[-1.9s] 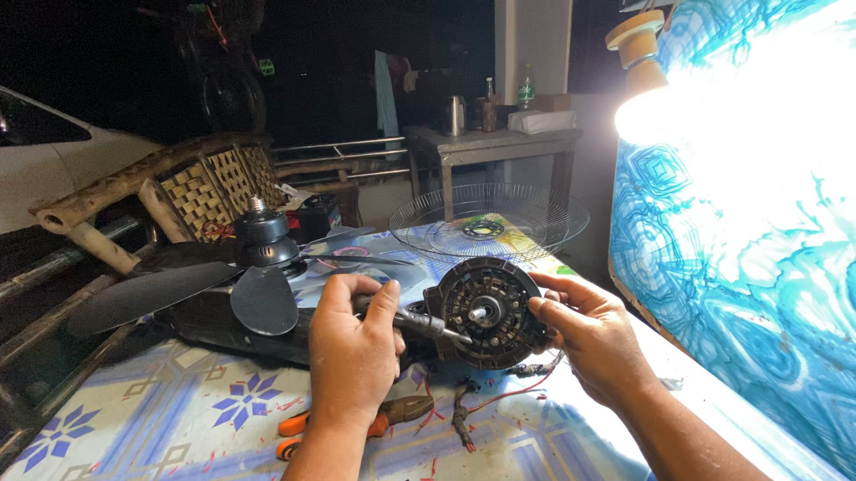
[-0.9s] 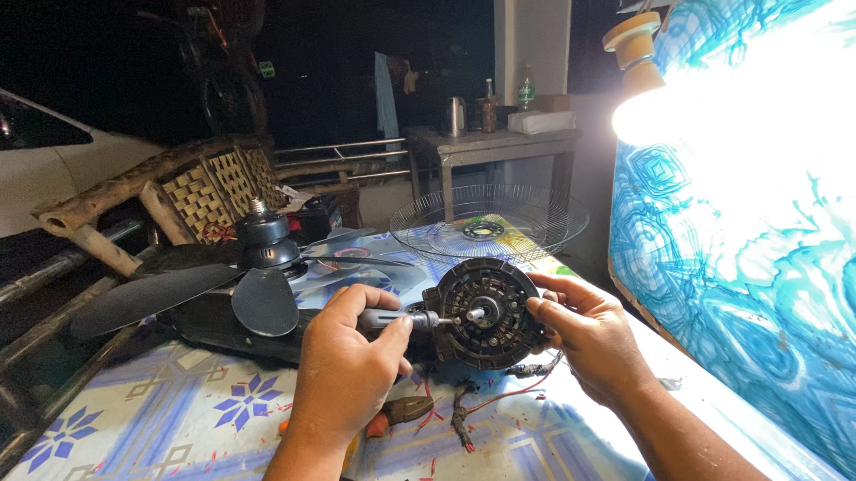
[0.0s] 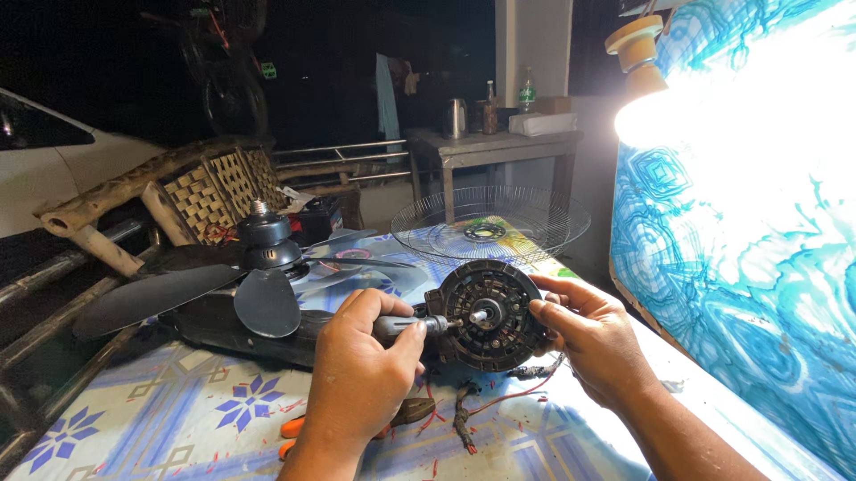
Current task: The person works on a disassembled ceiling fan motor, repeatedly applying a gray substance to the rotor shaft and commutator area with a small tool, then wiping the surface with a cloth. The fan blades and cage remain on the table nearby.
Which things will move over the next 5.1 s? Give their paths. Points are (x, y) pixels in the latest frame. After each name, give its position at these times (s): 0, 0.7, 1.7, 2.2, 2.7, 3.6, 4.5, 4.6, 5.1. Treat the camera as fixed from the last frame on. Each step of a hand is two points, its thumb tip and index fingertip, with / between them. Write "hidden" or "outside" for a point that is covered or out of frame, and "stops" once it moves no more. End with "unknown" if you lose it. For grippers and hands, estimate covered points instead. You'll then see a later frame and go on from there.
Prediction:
gray-handled screwdriver: (412, 326) (416, 323) (419, 322) (426, 321) (424, 317) (432, 322) (432, 314) (426, 313) (433, 316)
left hand: (420, 324)/(411, 319) (425, 321)/(414, 318) (428, 320)/(415, 316) (438, 324)/(430, 310) (445, 310)/(423, 291) (445, 326)/(423, 291) (449, 310)/(426, 299) (445, 303)/(426, 302) (445, 313)/(431, 299)

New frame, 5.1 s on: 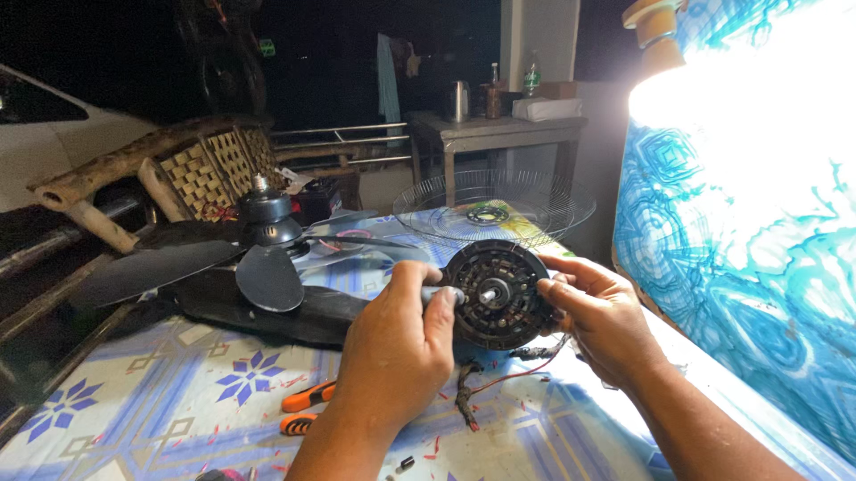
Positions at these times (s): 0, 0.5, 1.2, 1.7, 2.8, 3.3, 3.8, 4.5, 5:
gray-handled screwdriver: (436, 295) (440, 300) (446, 303) (441, 306) (428, 308) (434, 309) (432, 314) (435, 311) (443, 311)
left hand: (448, 292)/(433, 278) (451, 297)/(434, 287) (449, 294)/(439, 302) (448, 297)/(437, 297) (449, 289)/(432, 299) (440, 297)/(427, 284) (447, 300)/(431, 288) (428, 285)/(414, 309) (442, 304)/(424, 311)
right hand: (546, 286)/(533, 261) (547, 280)/(534, 264) (545, 279)/(530, 263) (552, 271)/(531, 281) (535, 287)/(523, 274) (541, 282)/(535, 275) stops

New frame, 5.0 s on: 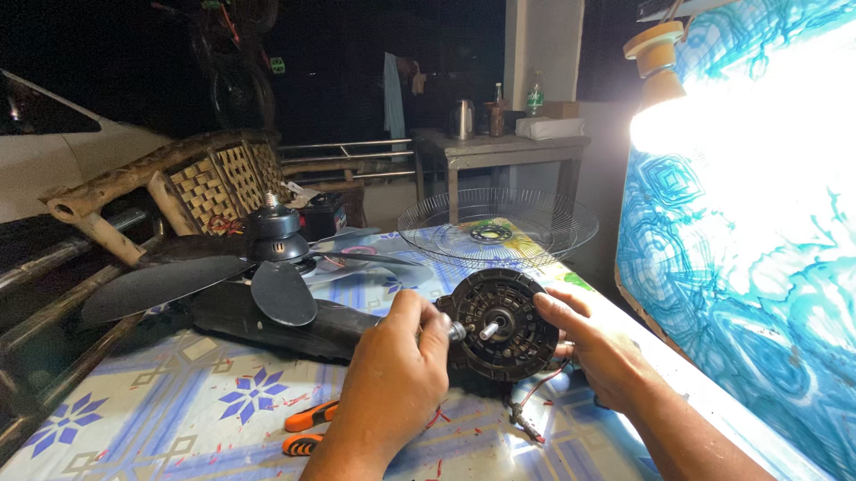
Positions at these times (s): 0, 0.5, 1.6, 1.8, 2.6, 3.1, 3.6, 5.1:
left hand: (447, 324)/(429, 329) (450, 324)/(427, 312) (441, 313)/(422, 312) (454, 322)/(432, 290) (459, 329)/(428, 281) (461, 325)/(449, 322) (443, 317)/(428, 318) (454, 331)/(438, 309)

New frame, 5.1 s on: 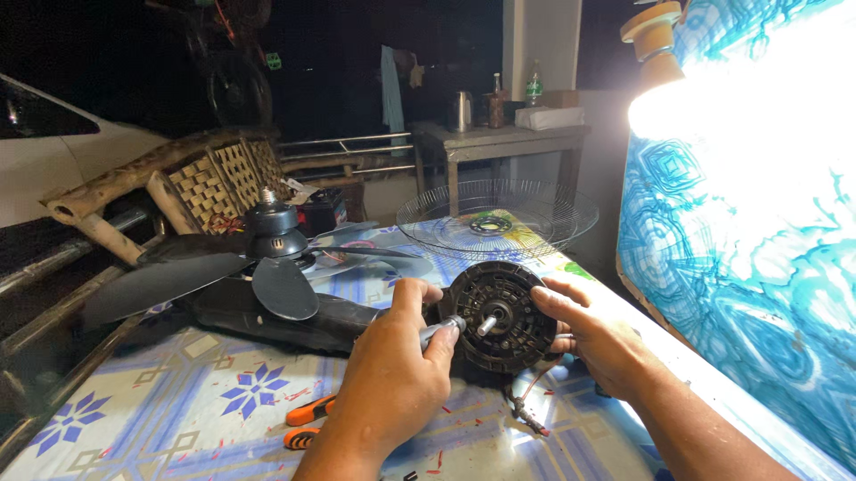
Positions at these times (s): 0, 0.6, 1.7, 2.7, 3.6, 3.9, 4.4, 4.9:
black round fan motor: (499, 317) (500, 319) (502, 316) (461, 317) (387, 306) (384, 303) (361, 301) (364, 303)
gray-handled screwdriver: (439, 330) (441, 328) (401, 310) hidden hidden hidden hidden hidden
dirty gray rag: hidden hidden hidden (631, 339) (599, 320) (617, 299) (550, 334) (523, 352)
red and black wire scrap: (518, 404) (518, 404) (518, 404) (518, 404) (528, 371) (533, 374) (519, 398) (519, 398)
left hand: (450, 324)/(434, 302) (465, 316)/(436, 308) (412, 286)/(409, 314) (460, 326)/(445, 317) (375, 302)/(364, 297) (364, 296)/(352, 293) (349, 293)/(338, 293) (354, 297)/(341, 300)
right hand: (539, 293)/(524, 290) (542, 296)/(526, 292) (544, 289)/(531, 281) (545, 292)/(525, 295) (620, 330)/(613, 317) (629, 309)/(621, 293) (562, 355)/(551, 346) (645, 338)/(627, 340)

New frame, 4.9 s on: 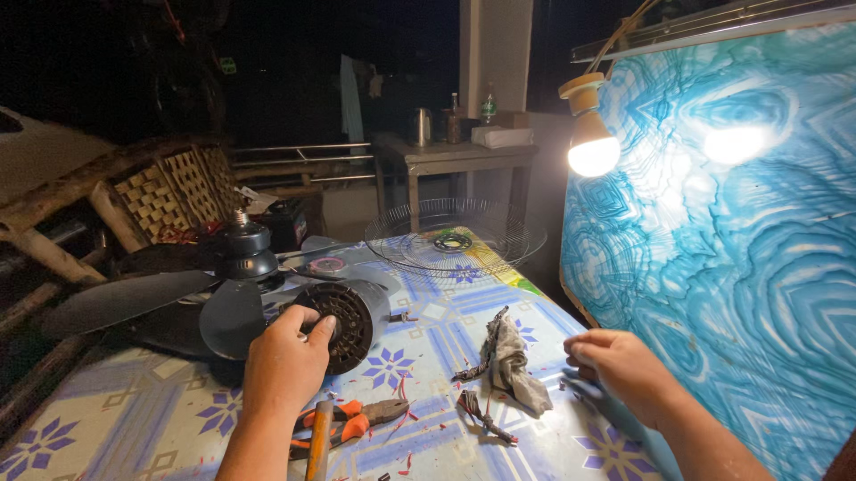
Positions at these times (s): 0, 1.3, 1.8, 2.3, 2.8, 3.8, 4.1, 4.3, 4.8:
black round fan motor: (340, 325) (322, 320) (324, 318) (325, 319) (323, 319) (351, 318) (378, 324) (378, 326) (395, 335)
left hand: (331, 320)/(318, 322) (303, 326)/(302, 318) (308, 329)/(304, 322) (311, 328)/(307, 320) (309, 327)/(307, 319) (351, 332)/(345, 323) (394, 355)/(385, 346) (398, 362)/(389, 354) (411, 363)/(399, 352)
right hand: (577, 346)/(564, 348) (360, 402)/(353, 391) (334, 416)/(324, 400) (329, 421)/(321, 399) (335, 436)/(351, 422) (406, 362)/(405, 362) (441, 329)/(433, 328) (437, 334)/(434, 324) (432, 336)/(434, 327)

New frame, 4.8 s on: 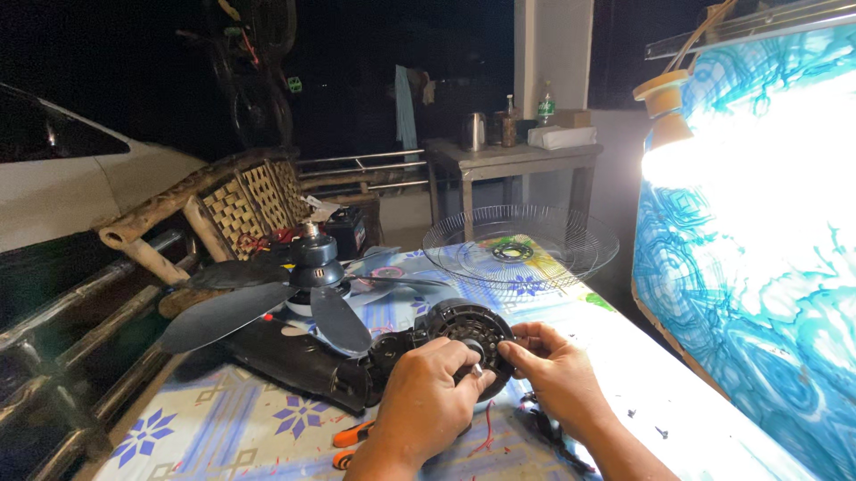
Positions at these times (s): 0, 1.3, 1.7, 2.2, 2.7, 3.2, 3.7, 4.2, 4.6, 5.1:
black round fan motor: (468, 345) (474, 357) (478, 355) (483, 350) (486, 354) (494, 354) (495, 356) (493, 347) stops
gray-handled screwdriver: hidden hidden hidden (412, 355) (369, 317) hidden hidden hidden hidden hidden
left hand: (490, 376)/(476, 364) (431, 352)/(424, 326) (391, 331)/(386, 300) (403, 317)/(409, 307) (386, 302)/(381, 299) (455, 351)/(443, 321) (452, 357)/(443, 339) (449, 326)/(445, 315) (483, 351)/(473, 344) (473, 346)/(466, 343)
right hand: (505, 347)/(505, 337) (522, 339)/(519, 341) (525, 331)/(520, 335) (521, 335)/(519, 321) (520, 334)/(518, 317) (521, 338)/(519, 321) (524, 349)/(518, 328) (514, 338)/(505, 326) (501, 356)/(481, 339) (490, 372)/(467, 341)

